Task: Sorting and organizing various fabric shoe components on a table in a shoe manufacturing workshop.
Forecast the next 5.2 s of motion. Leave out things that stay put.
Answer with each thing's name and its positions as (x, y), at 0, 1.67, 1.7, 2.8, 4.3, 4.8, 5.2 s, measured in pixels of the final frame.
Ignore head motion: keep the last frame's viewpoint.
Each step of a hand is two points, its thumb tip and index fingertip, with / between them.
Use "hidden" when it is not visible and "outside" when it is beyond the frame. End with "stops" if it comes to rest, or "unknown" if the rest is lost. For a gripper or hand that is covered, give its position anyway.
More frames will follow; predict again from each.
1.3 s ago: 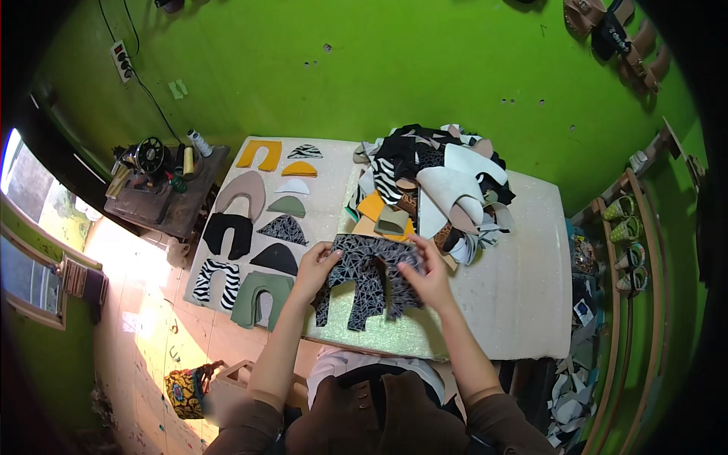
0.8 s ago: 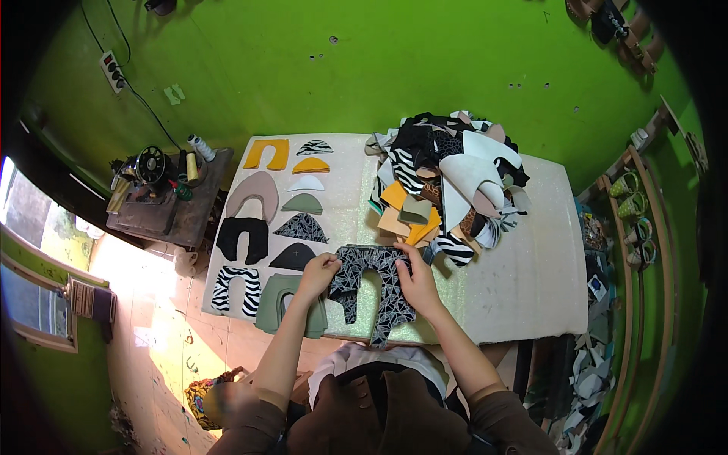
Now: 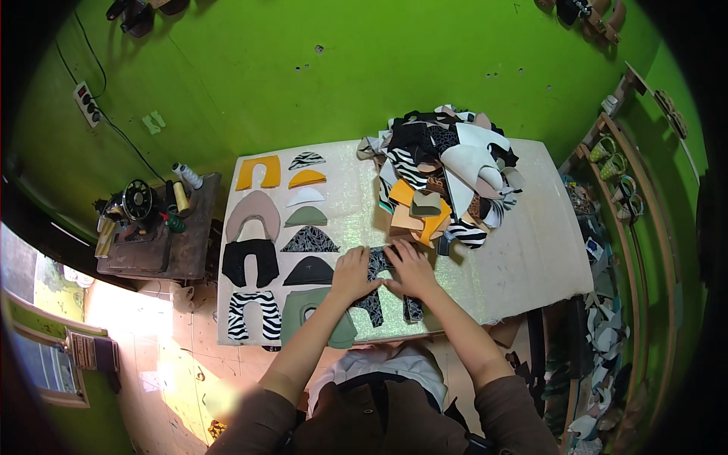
black patterned U-shaped fabric stack: (379, 267) (421, 278) stops
beige U-shaped fabric stack: hidden (464, 184) (466, 184) (443, 198) (414, 109) (407, 95) (404, 91)
left hand: (380, 278)/(366, 247) (448, 181)/(450, 182) (447, 183)/(449, 183) (420, 181)/(438, 180) (410, 123)/(414, 122) (406, 108)/(410, 107) (410, 106)/(411, 104)
right hand: (391, 276)/(390, 246) (458, 202)/(458, 187) (457, 211)/(455, 198) (475, 200)/(461, 189) (469, 154)/(461, 138) (477, 138)/(468, 137) (501, 91)/(497, 89)

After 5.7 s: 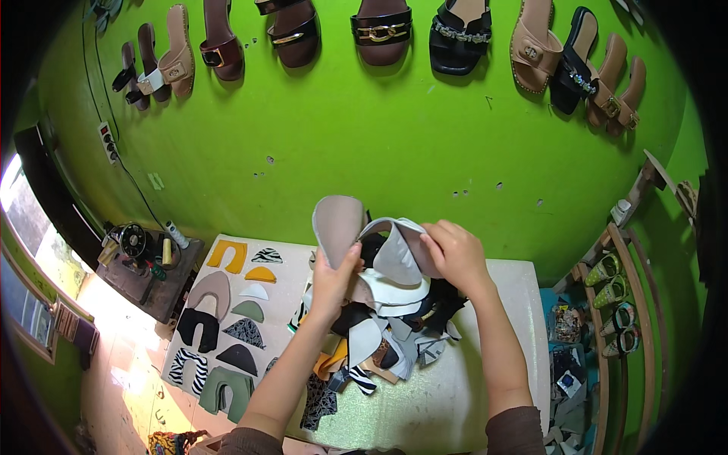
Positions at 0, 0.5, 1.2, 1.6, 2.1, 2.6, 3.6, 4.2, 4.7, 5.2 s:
beige U-shaped fabric stack: (339, 226) (353, 231) (368, 235) (325, 234) (321, 247) (323, 258) (309, 280) (328, 302) (326, 285) (323, 307)
beige U-shaped fabric piece: (422, 250) (448, 249) (461, 252) (440, 253) (403, 268) (404, 268) (329, 279) (333, 298) (322, 311) (328, 302)
left hand: (356, 247)/(348, 241) (364, 258)/(351, 246) (366, 244)/(368, 240) (323, 240)/(334, 237) (304, 254)/(327, 255) (290, 260)/(327, 259) (289, 269)/(323, 273) (306, 281)/(336, 299) (304, 282)/(336, 293) (313, 306)/(340, 311)
right hand: (423, 240)/(423, 233) (472, 223)/(472, 219) (477, 235)/(472, 236) (455, 233)/(444, 236) (408, 251)/(411, 231) (419, 270)/(427, 262) (336, 279)/(328, 252) (353, 285)/(358, 276) (354, 303)/(353, 296) (338, 283)/(344, 273)

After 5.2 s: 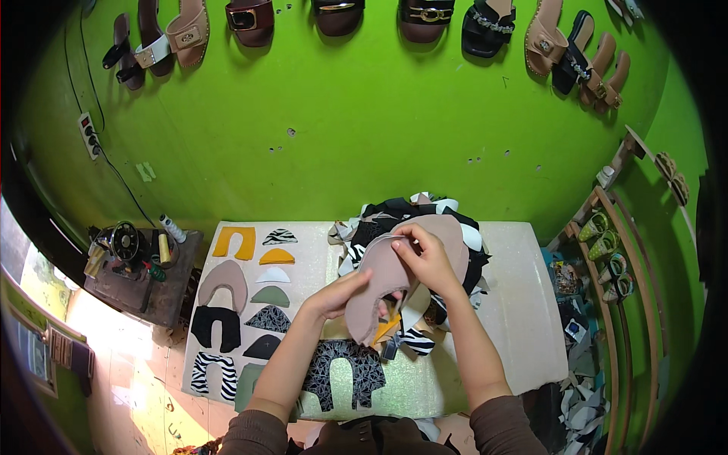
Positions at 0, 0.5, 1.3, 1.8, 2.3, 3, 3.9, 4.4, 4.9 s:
beige U-shaped fabric stack: (379, 273) (376, 259) (369, 271) (362, 273) (371, 266) (369, 257) (366, 262) (355, 268) (360, 260)
beige U-shaped fabric piece: (444, 232) (444, 232) (400, 219) (364, 269) hidden hidden hidden hidden hidden
beige U-shaped fabric piece: hidden hidden hidden (436, 237) (436, 237) (446, 231) (459, 199) (357, 238) (362, 255)
left hand: (373, 272)/(392, 275) (354, 266)/(364, 265) (332, 266)/(357, 267) (330, 270)/(359, 274) (352, 275)/(358, 270) (338, 260)/(354, 262) (337, 260)/(358, 268) (334, 257)/(357, 258) (326, 258)/(359, 265)
right hand: (394, 246)/(395, 236) (415, 255)/(413, 248) (419, 224)/(411, 206) (386, 273)/(385, 264) (384, 276)/(385, 253) (432, 248)/(436, 244) (460, 207)/(456, 212) (383, 237)/(367, 238) (397, 258)/(389, 253)

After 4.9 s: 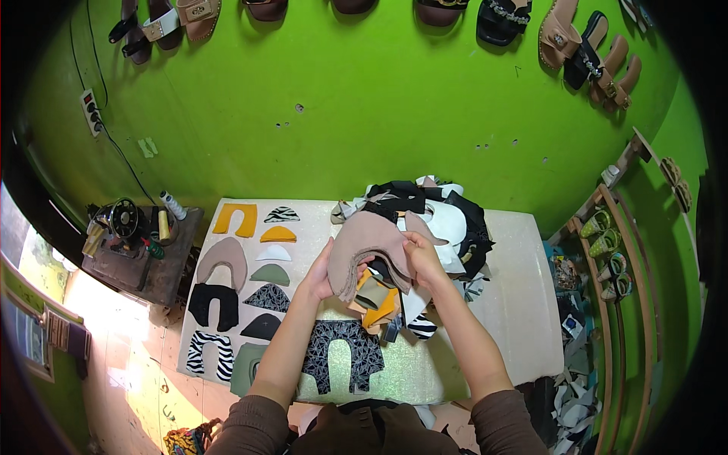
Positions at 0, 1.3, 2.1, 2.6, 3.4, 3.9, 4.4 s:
beige U-shaped fabric stack: (366, 240) (362, 228) (360, 268) (370, 238) (382, 260) stops
beige U-shaped fabric piece: (421, 230) (435, 273) (387, 267) (374, 232) hidden hidden hidden
beige U-shaped fabric piece: hidden hidden (449, 225) (449, 225) (449, 225) (443, 220) (461, 208)
left hand: (331, 236)/(365, 245) (336, 227)/(361, 231) (358, 254)/(371, 256) (344, 244)/(354, 236) (357, 269)/(362, 261) stops
right hand: (403, 240)/(395, 234) (437, 239)/(431, 231) (373, 263)/(377, 249) (403, 252)/(391, 222) (437, 262)/(436, 255) (458, 214)/(461, 218) (460, 189)/(465, 177)

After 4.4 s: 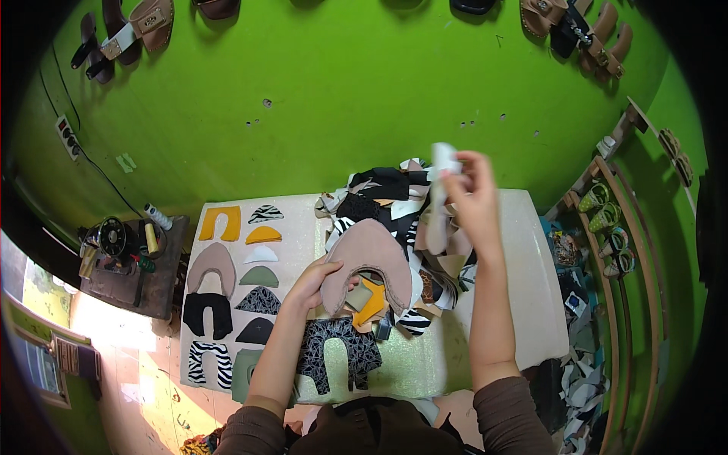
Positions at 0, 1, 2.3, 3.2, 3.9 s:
beige U-shaped fabric stack: (367, 251) (362, 258) (363, 261) (358, 240) (387, 268)
beige U-shaped fabric piece: (442, 199) (390, 224) (365, 260) hidden hidden
left hand: (340, 262)/(346, 255) (329, 258)/(350, 263) (321, 260)/(352, 266) (340, 255)/(351, 244) (381, 297)/(350, 257)
right hand: (443, 175)/(448, 160) (399, 211)/(406, 188) (391, 261)/(385, 253) (398, 264)/(397, 249) (407, 285)/(430, 262)

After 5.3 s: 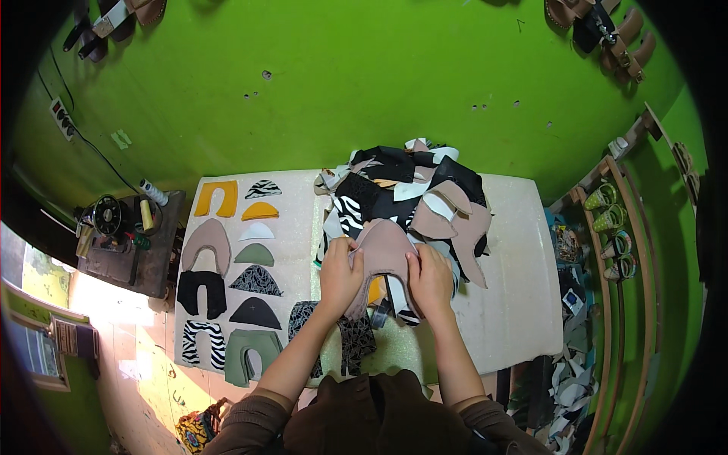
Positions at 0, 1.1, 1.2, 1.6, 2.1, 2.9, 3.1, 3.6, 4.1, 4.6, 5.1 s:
beige U-shaped fabric stack: (384, 250) (366, 249) (374, 247) (387, 245) (380, 241) (382, 240) (383, 242) (383, 249) stops
beige U-shaped fabric piece: (432, 216) (422, 222) (407, 239) (392, 228) (380, 236) hidden hidden hidden hidden hidden hidden
beige U-shaped fabric piece: (472, 232) (472, 232) (472, 232) (472, 232) (472, 232) (472, 232) (472, 232) (479, 224) (399, 247) (384, 243) hidden
left hand: (360, 255)/(354, 249) (384, 238)/(406, 252) (377, 230)/(403, 240) (375, 235)/(386, 238) (362, 242)/(363, 235) (385, 269)/(380, 242) (386, 272)/(382, 245) (417, 262)/(417, 246) (384, 242)/(391, 234) (366, 241)/(358, 237) (362, 250)/(349, 240)
right hand: (410, 258)/(416, 250) (409, 246)/(412, 227) (399, 264)/(400, 243) (426, 249)/(434, 221) (410, 253)/(409, 240) (394, 265)/(399, 242) (400, 266)/(403, 244) (465, 238)/(466, 230) (419, 249)/(431, 222) (403, 251)/(410, 242) (402, 258)/(417, 243)

